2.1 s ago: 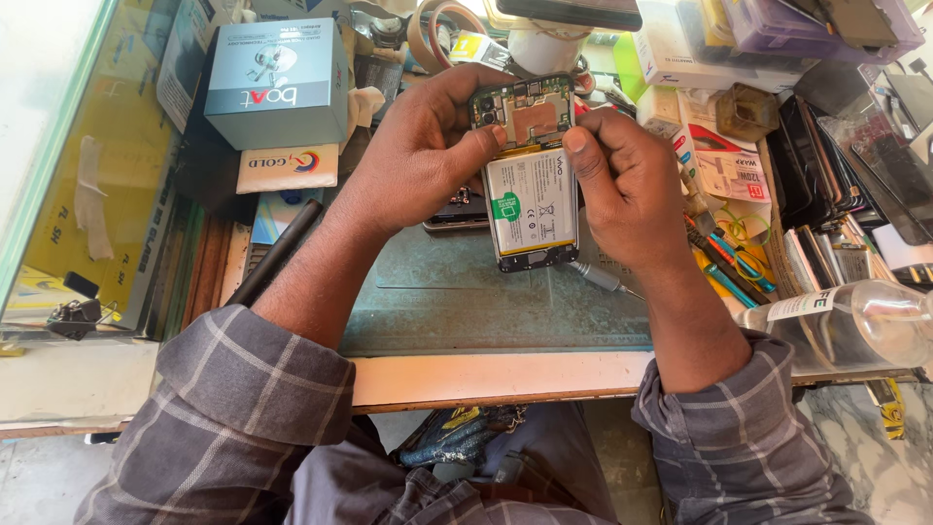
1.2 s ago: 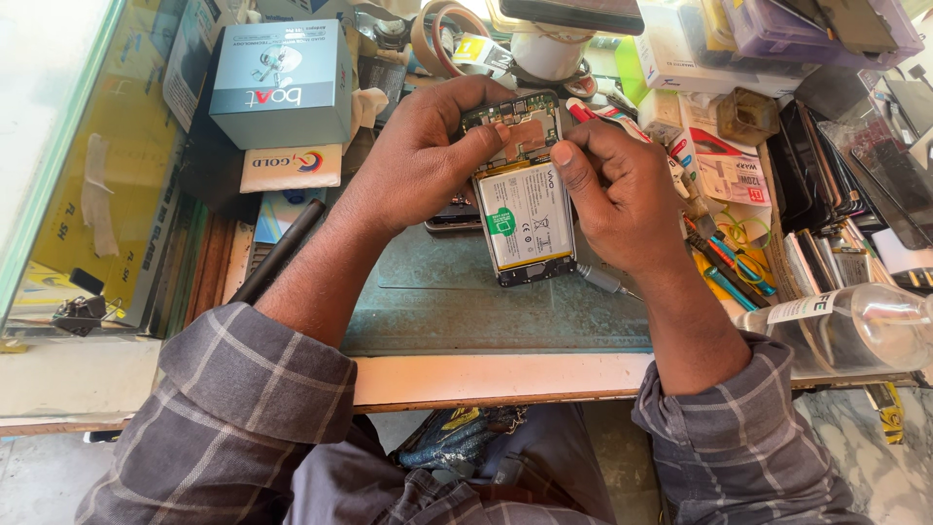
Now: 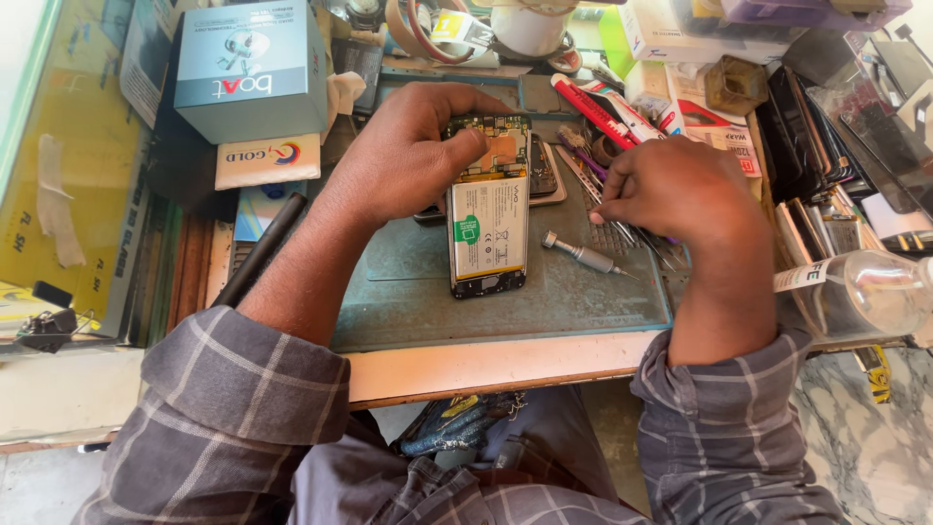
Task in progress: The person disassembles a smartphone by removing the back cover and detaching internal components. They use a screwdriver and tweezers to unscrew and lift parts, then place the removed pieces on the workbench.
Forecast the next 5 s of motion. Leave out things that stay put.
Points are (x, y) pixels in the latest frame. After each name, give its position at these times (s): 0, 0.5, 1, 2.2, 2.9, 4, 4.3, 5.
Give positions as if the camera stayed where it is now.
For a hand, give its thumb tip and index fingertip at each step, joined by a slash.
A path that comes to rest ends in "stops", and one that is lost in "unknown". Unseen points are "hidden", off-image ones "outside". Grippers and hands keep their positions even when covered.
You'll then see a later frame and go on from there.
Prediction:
metal tweezers: (595, 197) (599, 192) (596, 189) (610, 137) (612, 136) (574, 174) stops
left hand: (478, 138)/(500, 110) (482, 145)/(501, 123) (474, 130)/(502, 122) (482, 106)/(498, 112) (506, 158)/(501, 134) (506, 147)/(486, 125) stops
right hand: (602, 222)/(618, 210) (605, 215)/(622, 197) (601, 214)/(609, 187) (637, 156)/(626, 132) (576, 135)/(579, 106) (517, 156)/(536, 148) (511, 157)/(534, 155) (516, 152)/(541, 151)

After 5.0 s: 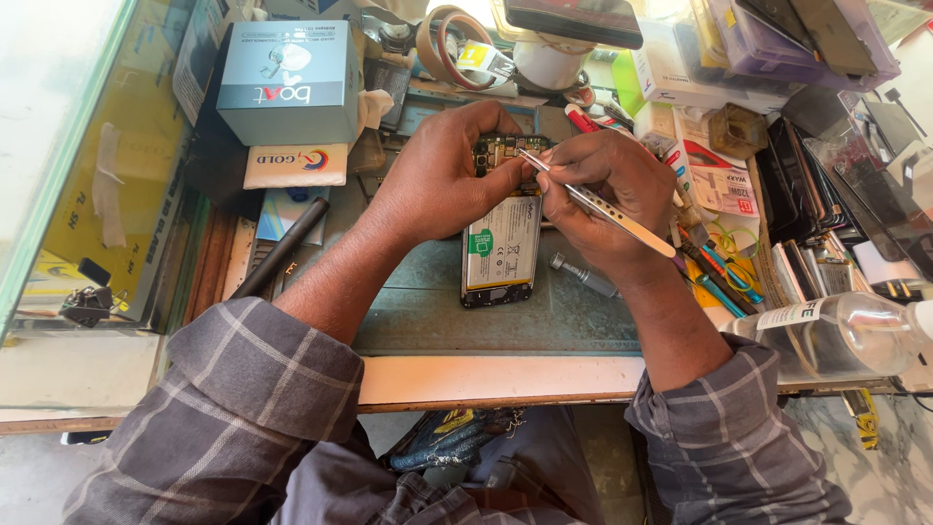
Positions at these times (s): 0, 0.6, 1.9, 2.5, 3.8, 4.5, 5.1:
metal tweezers: (596, 204) (596, 202) (597, 205) (601, 205) (624, 197) (610, 220) (654, 197)
left hand: (529, 169)/(510, 144) (529, 167)/(511, 144) (530, 169)/(511, 146) (527, 171)/(513, 143) (536, 170)/(513, 148) (543, 162)/(513, 149) (502, 133)/(500, 148)
right hand: (541, 176)/(566, 177) (539, 175)/(565, 175) (531, 185)/(564, 179) (540, 178)/(572, 175) (560, 182)/(589, 174) (546, 204)/(577, 193) (617, 187)/(604, 147)

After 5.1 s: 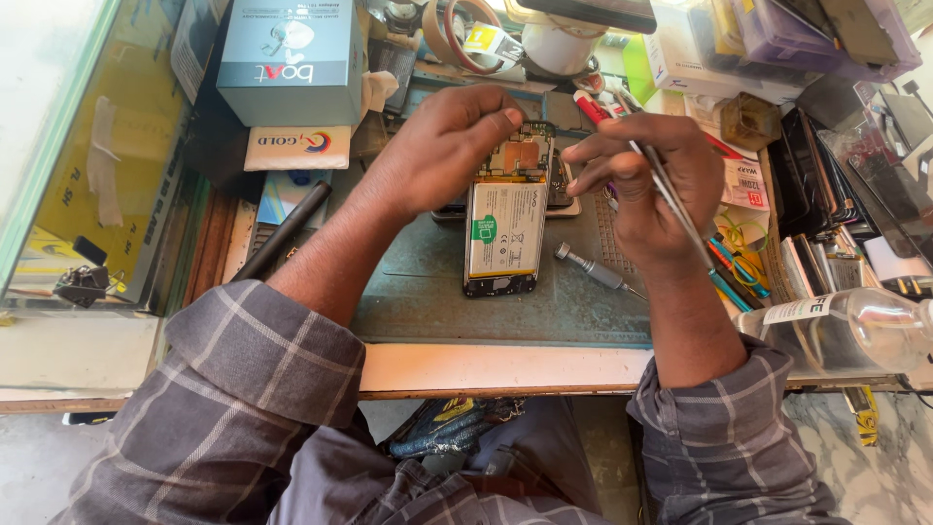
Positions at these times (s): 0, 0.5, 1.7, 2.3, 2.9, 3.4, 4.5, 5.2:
opened smartphone with exposed battery: (509, 211) (476, 187) (483, 186) (483, 186) (485, 186) (495, 186) (505, 195) (506, 197)
metal tweezers: (666, 184) (562, 271) (623, 180) (619, 185) (620, 189) (585, 190) (593, 190) (585, 190)
left hand: (511, 118)/(508, 133) (454, 86)/(475, 96) (459, 69)/(484, 84) (461, 71)/(484, 89) (465, 70)/(487, 84) (462, 60)/(504, 97) (485, 109)/(501, 89) (482, 176)/(540, 105)
right hand: (629, 172)/(616, 132) (530, 312)/(524, 292) (600, 165)/(620, 154) (622, 171)/(617, 158) (617, 166)/(627, 165) (546, 165)/(572, 159) (546, 187)/(563, 170) (542, 183)/(560, 180)

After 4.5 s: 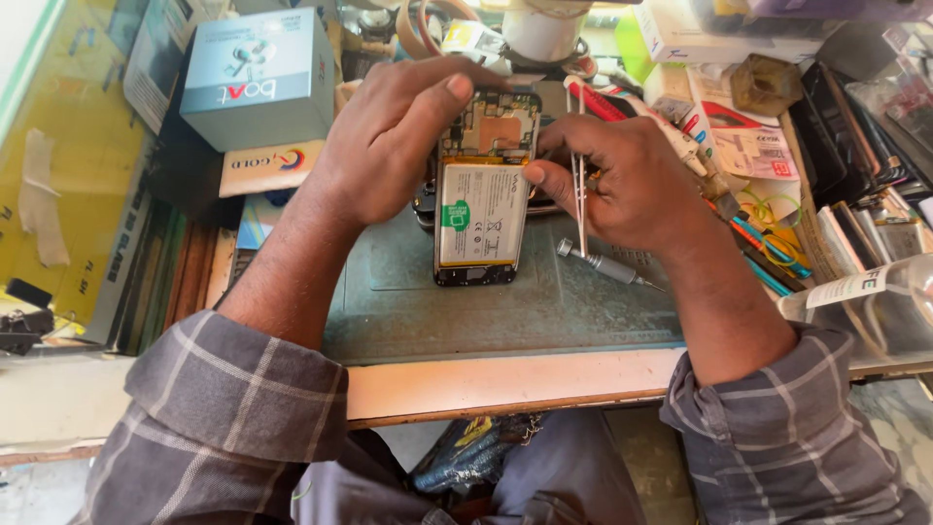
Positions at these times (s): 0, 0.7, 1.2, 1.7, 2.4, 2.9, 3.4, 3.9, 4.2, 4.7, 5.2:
opened smartphone with exposed battery: (485, 190) (487, 192) (500, 193) (497, 192) (498, 196) (494, 188) (504, 150) (516, 145) (518, 150) (527, 159) (518, 160)
metal tweezers: (580, 175) (573, 175) (586, 177) (587, 178) (598, 187) (591, 178) (601, 159) (614, 156) (612, 156) (614, 157) (604, 156)
left hand: (450, 100)/(470, 78) (454, 171)/(508, 88) (487, 191)/(549, 77) (483, 192)/(544, 84) (494, 204)/(553, 87) (504, 179)/(535, 73) (515, 128)/(513, 90) (521, 149)/(514, 82) (527, 158)/(516, 92) (540, 162)/(537, 101) (527, 163)/(526, 110)
right hand: (528, 176)/(546, 156) (525, 173)/(546, 168) (532, 171)/(517, 153) (527, 168)/(517, 146) (530, 187)/(518, 161) (530, 170)/(518, 145) (535, 137)/(544, 116) (549, 127)/(545, 105) (549, 132)/(549, 108) (558, 139)/(559, 112) (545, 135)/(542, 107)

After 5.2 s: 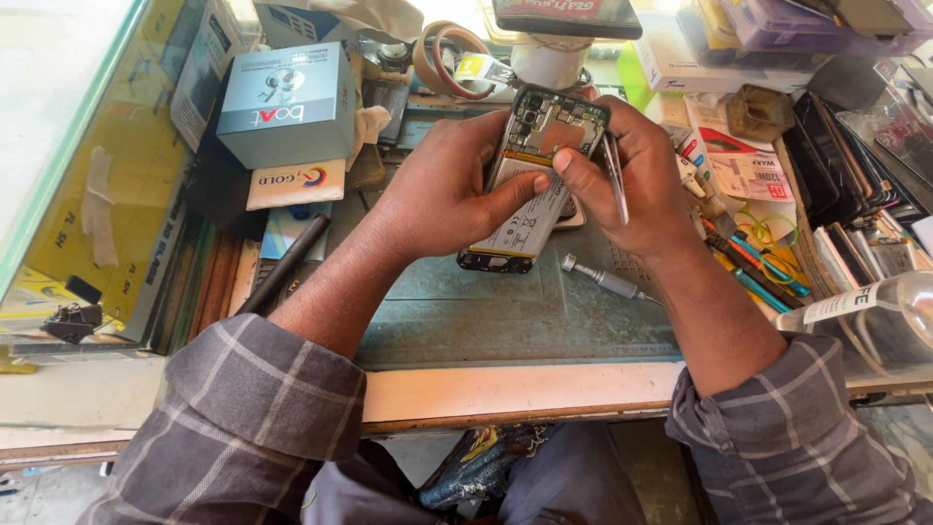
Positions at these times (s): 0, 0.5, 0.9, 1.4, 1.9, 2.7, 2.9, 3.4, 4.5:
opened smartphone with exposed battery: (532, 181) (521, 122) (540, 117) stops
metal tweezers: (614, 176) (566, 184) (587, 162) (590, 164) (587, 168) (585, 174) stops
left hand: (542, 183)/(540, 134) (532, 143)/(522, 95) (510, 133)/(528, 141) (520, 144)/(532, 162) (517, 148)/(532, 161) (513, 155)/(528, 162) (511, 158)/(524, 166) stops
right hand: (559, 157)/(554, 131) (501, 233)/(555, 74) (532, 208)/(555, 77) (531, 205)/(571, 70) (527, 206)/(572, 72) (532, 208)/(570, 64) (532, 207)/(575, 67) (526, 209)/(572, 68) (525, 211)/(568, 70)

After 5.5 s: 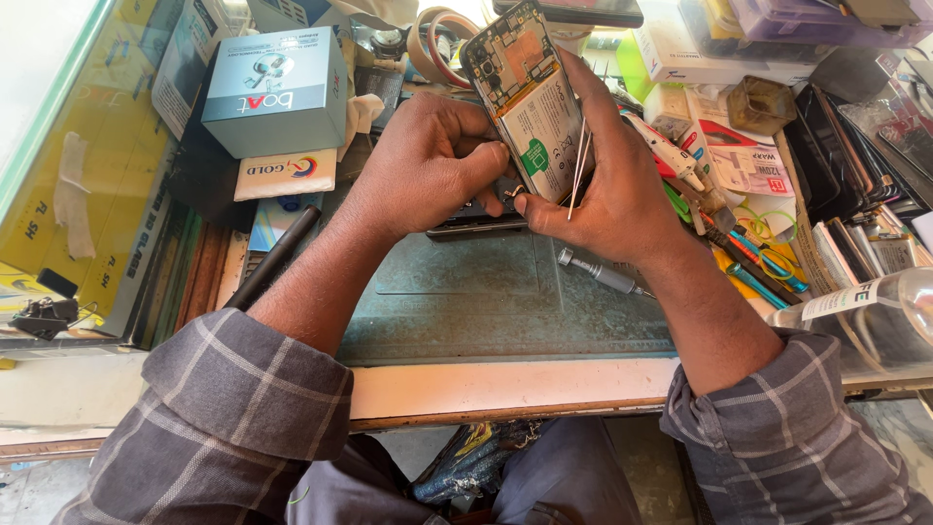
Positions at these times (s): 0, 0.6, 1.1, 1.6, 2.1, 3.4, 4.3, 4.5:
opened smartphone with exposed battery: (531, 105) (529, 105) (529, 106) (529, 106) (560, 105) (575, 108) (576, 115) (573, 118)
left hand: (503, 150)/(517, 157) (500, 150)/(514, 158) (500, 152)/(515, 161) (500, 152)/(512, 163) (518, 135)/(545, 122) (469, 49)/(458, 61) (485, 62)/(487, 63) (485, 62)/(484, 67)
right hand: (521, 205)/(566, 59) (520, 206)/(561, 50) (522, 207)/(561, 53) (521, 207)/(562, 59) (604, 149)/(526, 129) (669, 136)/(526, 94) (672, 143)/(524, 93) (668, 149)/(525, 92)

